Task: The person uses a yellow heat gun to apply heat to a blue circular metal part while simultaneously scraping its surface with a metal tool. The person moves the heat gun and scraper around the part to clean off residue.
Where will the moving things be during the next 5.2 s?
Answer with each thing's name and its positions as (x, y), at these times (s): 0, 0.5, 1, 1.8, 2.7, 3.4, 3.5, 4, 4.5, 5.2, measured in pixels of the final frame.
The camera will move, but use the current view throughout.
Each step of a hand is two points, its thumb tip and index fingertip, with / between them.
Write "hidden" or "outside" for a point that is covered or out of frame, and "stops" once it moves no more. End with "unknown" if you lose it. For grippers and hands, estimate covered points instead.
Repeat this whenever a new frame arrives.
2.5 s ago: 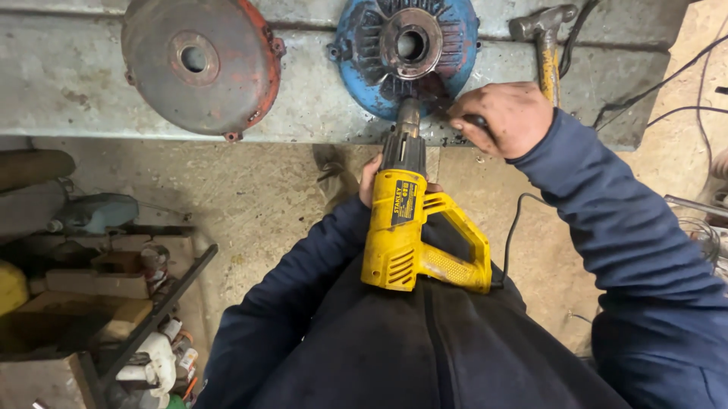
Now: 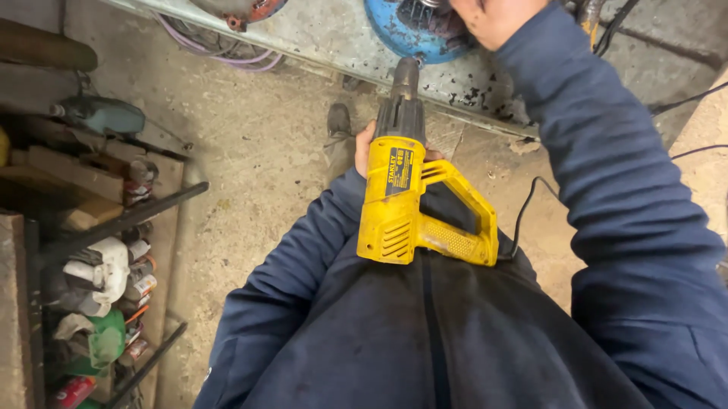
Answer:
yellow heat gun: (394, 191) (394, 191) (395, 191) (394, 187) (397, 184) (406, 181) (409, 179) (423, 179) (430, 180) (430, 182)
dark-handled scraper knife: hidden hidden outside outside outside (474, 32) (478, 47) (495, 45) outside outside
left hand: (371, 118)/(426, 141) (370, 119)/(427, 143) (372, 117)/(430, 140) (368, 115)/(424, 134) (367, 112)/(420, 126) (386, 113)/(437, 136) (386, 112)/(438, 133) (397, 112)/(447, 129) (399, 118)/(456, 131) (400, 118)/(453, 130)

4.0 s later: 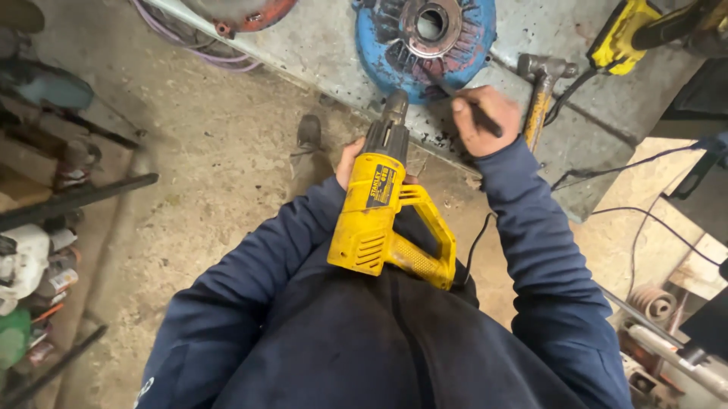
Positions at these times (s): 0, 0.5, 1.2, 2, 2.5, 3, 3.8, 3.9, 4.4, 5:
yellow heat gun: (371, 204) (377, 207) (376, 209) (372, 210) (370, 207) (354, 210) (356, 211) (358, 212) (356, 211) (350, 204)
dark-handled scraper knife: (462, 102) (453, 50) (450, 33) (438, 53) (443, 55) (456, 136) (456, 159) (446, 169) (442, 166) (438, 161)
left hand: (361, 133)/(404, 163) (362, 140)/(411, 167) (362, 140)/(409, 165) (362, 140)/(404, 164) (362, 138)/(407, 169) (351, 134)/(397, 174) (362, 136)/(401, 176) (362, 136)/(402, 177) (362, 136)/(401, 182) (375, 133)/(403, 171)
right hand: (458, 99)/(465, 98) (446, 47)/(462, 44) (452, 23)/(460, 21) (422, 72)/(436, 60) (428, 74)/(440, 61) (454, 146)/(460, 143) (453, 168)/(458, 168) (446, 174)/(452, 175) (438, 174)/(444, 172) (435, 167)/(441, 171)

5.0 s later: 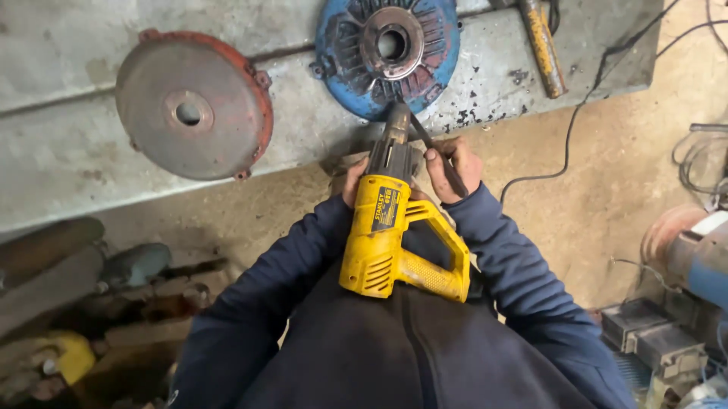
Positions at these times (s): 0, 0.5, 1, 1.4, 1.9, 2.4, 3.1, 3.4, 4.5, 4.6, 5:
yellow heat gun: (378, 225) (364, 221) (359, 221) (358, 219) (355, 222) (354, 224) (354, 220) (355, 222) (365, 231) (365, 229) (372, 233)
dark-handled scraper knife: (430, 144) (430, 141) (434, 144) (418, 139) (420, 139) (411, 162) (430, 145) (413, 161) (458, 144) (457, 144) (446, 153)
left hand: (362, 153)/(408, 167) (353, 150)/(394, 159) (349, 147)/(390, 162) (349, 146)/(393, 165) (344, 148)/(391, 166) (341, 149)/(386, 165) (341, 145)/(392, 161) (344, 145)/(392, 167) (349, 154)/(402, 183) (348, 154)/(401, 185) (352, 158)/(408, 184)
right hand: (430, 151)/(438, 151) (427, 149)/(434, 146) (432, 154)/(441, 158) (423, 152)/(429, 149) (414, 160)/(417, 150) (410, 170)/(410, 154) (427, 158)/(432, 151) (415, 161)/(415, 149) (474, 147)/(465, 144) (469, 152)/(466, 150) (445, 160)/(448, 159)

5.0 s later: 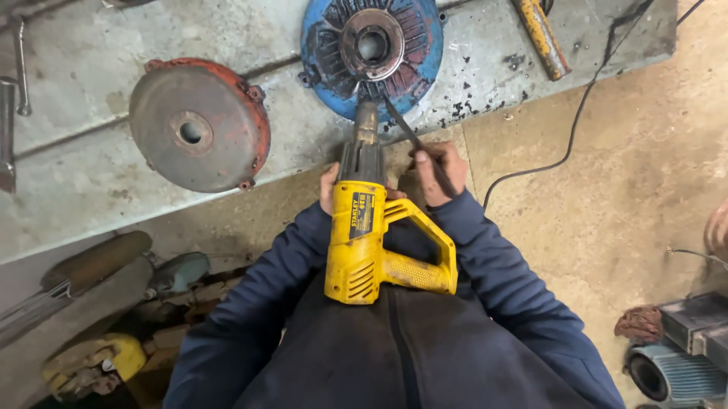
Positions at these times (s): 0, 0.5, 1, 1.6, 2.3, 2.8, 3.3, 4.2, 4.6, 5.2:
yellow heat gun: (356, 231) (353, 231) (353, 229) (353, 229) (352, 233) (352, 229) (351, 231) (393, 241) (385, 235) (367, 227)
dark-handled scraper knife: (419, 144) (416, 144) (410, 141) (412, 135) (434, 125) (432, 118) (444, 127) (395, 136) (392, 144) (416, 142)
left hand: (330, 160)/(388, 180) (330, 164)/(388, 182) (334, 159)/(389, 183) (330, 161)/(387, 186) (327, 162)/(385, 185) (327, 159)/(384, 183) (326, 161)/(385, 183) (345, 192)/(400, 187) (340, 184)/(398, 184) (343, 160)/(396, 179)
right hand: (417, 152)/(423, 150) (418, 152)/(424, 149) (420, 148)/(424, 146) (420, 134)/(427, 138) (436, 119)/(438, 125) (434, 113)/(443, 122) (459, 122)/(454, 123) (398, 136)/(406, 131) (396, 151)/(403, 142) (417, 151)/(424, 150)

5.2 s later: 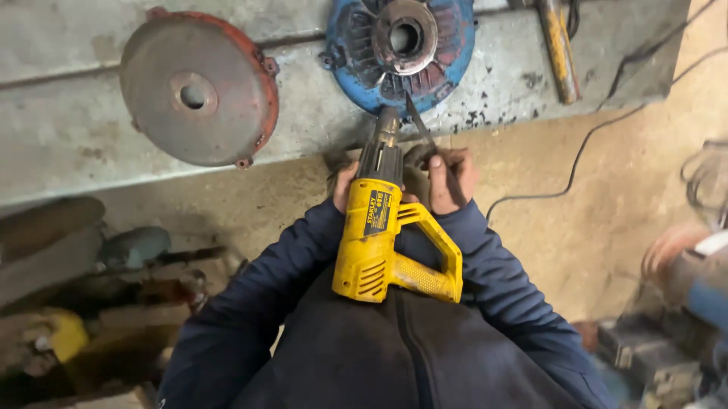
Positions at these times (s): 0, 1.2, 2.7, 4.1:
yellow heat gun: (371, 228) (362, 224) stops
left hand: (354, 157)/(405, 183) (351, 150)/(396, 167) (343, 146)/(395, 180) (338, 149)/(392, 179)
right hand: (433, 159)/(440, 158) (439, 153)/(446, 157) (436, 139)/(445, 148) (434, 150)/(443, 150)

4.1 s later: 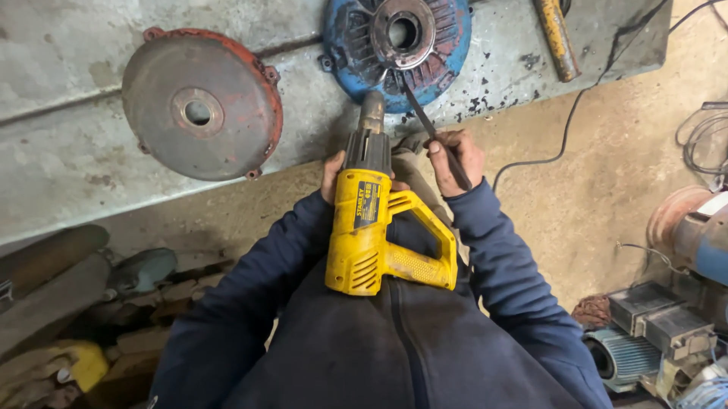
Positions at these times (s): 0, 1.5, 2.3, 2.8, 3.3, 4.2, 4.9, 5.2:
yellow heat gun: (361, 220) (358, 217) (353, 225) (353, 229) (357, 232) (408, 253) (388, 234) (369, 221)
dark-handled scraper knife: (435, 136) (411, 154) (433, 151) (438, 146) (441, 153) (502, 175) (462, 157) (422, 128)
left hand: (337, 148)/(393, 174) (345, 149)/(394, 175) (334, 151)/(389, 180) (333, 153)/(391, 181) (336, 155)/(394, 183) (376, 191)/(419, 186) (353, 167)/(412, 180) (344, 149)/(399, 172)
right hand: (434, 142)/(443, 142) (418, 168)/(424, 169) (434, 162)/(438, 159) (439, 154)/(444, 151) (448, 155)/(446, 150) (499, 177)/(488, 165) (466, 172)/(467, 142) (432, 154)/(433, 124)

